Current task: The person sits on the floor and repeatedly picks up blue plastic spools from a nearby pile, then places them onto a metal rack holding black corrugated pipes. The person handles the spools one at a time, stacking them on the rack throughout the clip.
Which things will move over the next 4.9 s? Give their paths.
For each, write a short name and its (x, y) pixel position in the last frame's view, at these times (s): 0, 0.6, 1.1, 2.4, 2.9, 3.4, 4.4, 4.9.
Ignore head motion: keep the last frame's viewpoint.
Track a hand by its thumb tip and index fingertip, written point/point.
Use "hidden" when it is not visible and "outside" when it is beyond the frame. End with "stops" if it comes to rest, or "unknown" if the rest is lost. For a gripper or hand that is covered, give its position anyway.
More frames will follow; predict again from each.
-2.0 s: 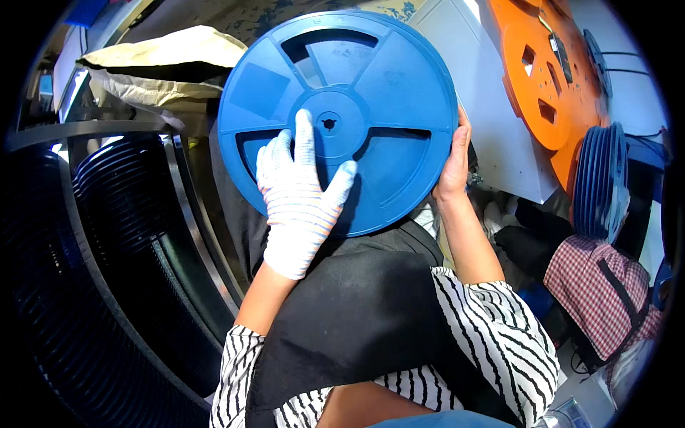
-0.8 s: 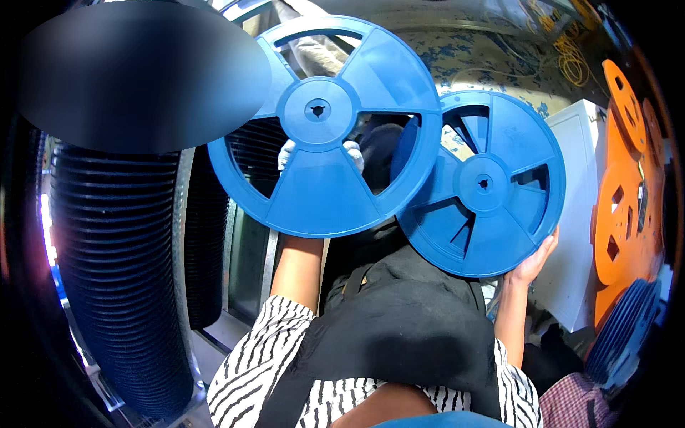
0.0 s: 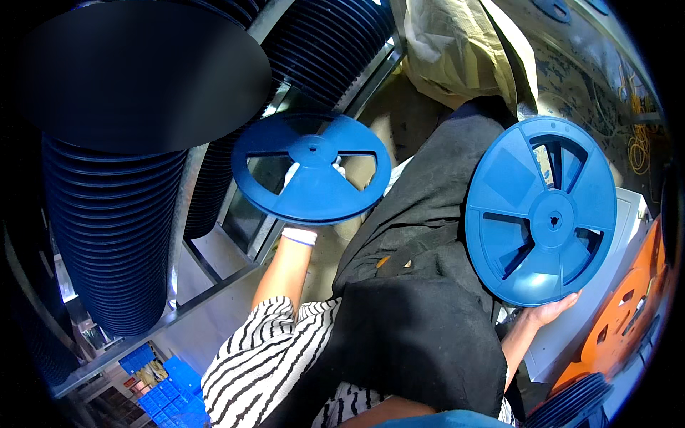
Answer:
blue plastic spool: (311, 163) (288, 118) (291, 100) hidden hidden hidden hidden hidden
blue plastic spool: (546, 214) (549, 217) hidden (547, 188) (490, 86) (381, 156) (284, 118) (293, 100)
blue plastic spool: hidden hidden hidden (551, 220) (539, 202) (547, 209) stops
left hand: (306, 159)/(330, 154) (285, 109)/(295, 104) (279, 82)/(292, 79) (512, 179)/(559, 152) (465, 99)/(498, 120) (356, 163)/(397, 171) (281, 105)/(295, 99) (289, 105)/(291, 98)

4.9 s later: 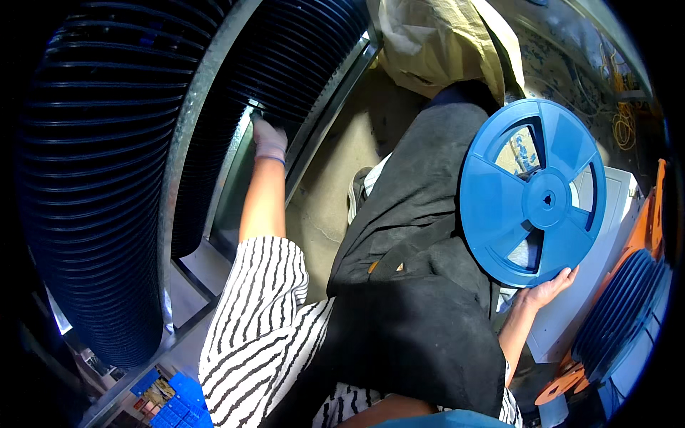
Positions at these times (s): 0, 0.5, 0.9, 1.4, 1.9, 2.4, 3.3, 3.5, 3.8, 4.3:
blue plastic spool: (541, 196) (538, 192) (534, 190) (537, 157) (455, 110) (326, 184) (257, 126) hidden hidden hidden
left hand: (264, 111)/(266, 103) (473, 192)/(492, 140) (508, 211)/(541, 164) (529, 175)/(535, 116) (411, 121)/(469, 143) (302, 193)/(343, 188) (250, 107)/(266, 96) (256, 96)/(271, 88) (255, 123)/(263, 120) (468, 164)/(479, 132)
right hand: (571, 268)/(575, 261) (565, 263)/(569, 254) (566, 274)/(568, 254) (568, 277)/(566, 253) (569, 273)/(567, 252) (573, 268)/(572, 249) (573, 269)/(573, 256) (573, 267)/(575, 259) (567, 268)/(567, 253) (569, 274)/(566, 246)

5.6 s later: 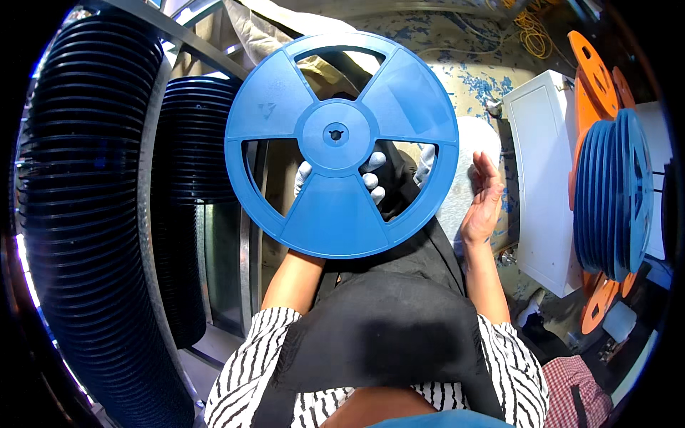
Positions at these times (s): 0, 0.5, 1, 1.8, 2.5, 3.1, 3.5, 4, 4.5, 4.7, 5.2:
blue plastic spool: (338, 139) (339, 154) (348, 159) (354, 160) (326, 158) (275, 214) (228, 265) (204, 230) (207, 210) stops
left hand: (310, 159)/(368, 146) (304, 167)/(363, 147) (317, 180)/(372, 160) (327, 193)/(376, 170) (301, 186)/(359, 163) (256, 236)/(300, 209) (219, 269)/(240, 246) (191, 221)/(202, 209) (196, 196)/(204, 183) stops
right hand: (503, 181)/(486, 152) (477, 154)/(476, 129) (352, 109)/(351, 103) (360, 109)/(360, 112) (479, 83)/(466, 79) (477, 109)/(481, 121) (464, 102)/(466, 103) (471, 112)/(472, 110) stops

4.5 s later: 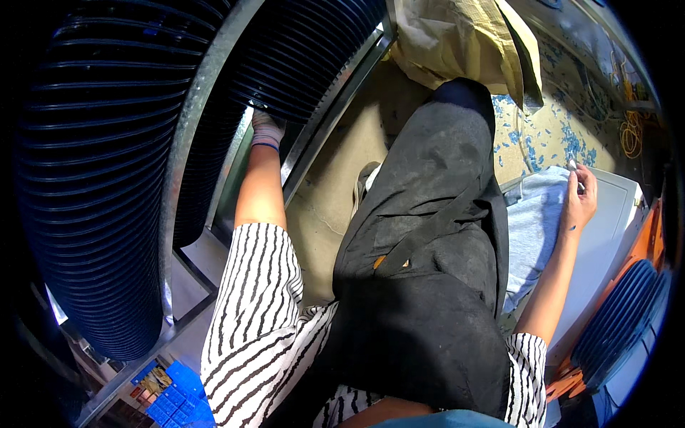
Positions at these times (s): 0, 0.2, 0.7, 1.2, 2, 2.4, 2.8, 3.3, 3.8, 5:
blue plastic spool: (268, 107) (271, 102) (270, 104) (274, 109) (356, 171) (363, 175) (291, 189) (269, 136) (270, 98) (281, 177)
left hand: (263, 88)/(278, 78) (262, 89)/(276, 81) (262, 93)/(274, 82) (262, 99)/(280, 88) (344, 196)/(379, 188) (311, 208)/(298, 182) (300, 202)/(316, 195) (264, 131)/(288, 124) (264, 88)/(281, 79) (273, 184)/(301, 167)
right hand: (575, 176)/(575, 175) (575, 178)/(576, 177) (574, 175)/(575, 175) (575, 177)/(575, 177) (485, 164)/(463, 144) (446, 193)/(429, 151) (370, 231)/(357, 189) (507, 180)/(499, 161) (483, 178)/(479, 163) (428, 176)/(426, 151)

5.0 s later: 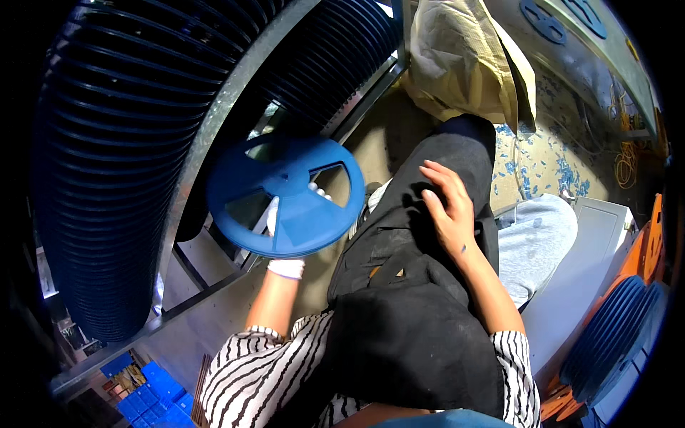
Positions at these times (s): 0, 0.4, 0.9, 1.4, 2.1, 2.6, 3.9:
blue plastic spool: (285, 188) (347, 180) (477, 161) (470, 147) (475, 233) (475, 233) (503, 209)
blue plastic spool: (625, 342) (625, 342) (625, 342) (639, 323) (582, 114) (414, 93) (295, 202)
left hand: (278, 193)/(306, 179) (331, 192)/(366, 185) (391, 130)/(392, 104) (426, 156)/(433, 133) (536, 149)/(523, 62) (369, 131)/(421, 117) (269, 202)/(312, 191)
right hand: (427, 193)/(426, 170) (435, 170)/(444, 144) (521, 216)/(533, 203) (613, 322)/(619, 331) (523, 230)/(552, 216) (548, 183)/(578, 152) (539, 199)/(548, 181)

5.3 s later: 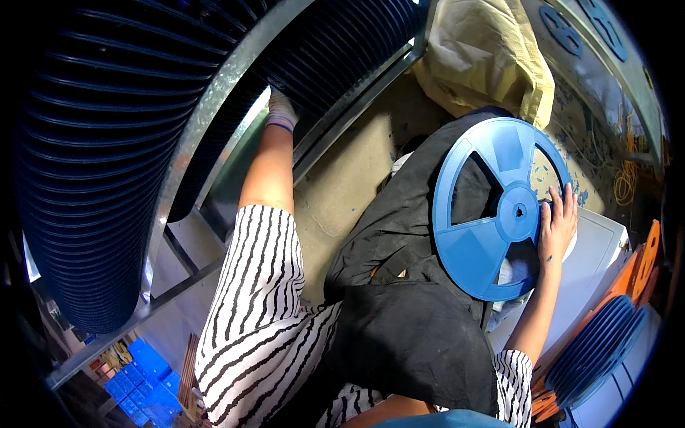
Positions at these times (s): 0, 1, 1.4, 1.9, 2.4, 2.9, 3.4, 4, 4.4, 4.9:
blue plastic spool: (511, 211) (514, 215) (514, 215) (514, 215) (508, 205) (508, 207) (508, 206) (496, 181) (515, 193) (296, 222)
blue plastic spool: (280, 91) (300, 192) (316, 180) (279, 152) (273, 122) (287, 98) (295, 94) hidden hidden hidden
left hand: (277, 74)/(292, 71) (280, 213)/(309, 193) (273, 230)/(275, 218) (285, 161)/(300, 154) (272, 109)/(286, 104) (281, 78)/(296, 68) (277, 90)/(293, 81) (418, 174)/(415, 126) (457, 205)/(459, 138) (293, 238)/(294, 220)
right hand: (546, 204)/(554, 188) (399, 163)/(392, 148) (367, 174)/(356, 156) (388, 195)/(384, 152) (540, 198)/(545, 177) (553, 221)/(562, 200) (559, 221)/(575, 208) (570, 219)/(582, 199) (596, 233)/(599, 187) (519, 175)/(514, 159)

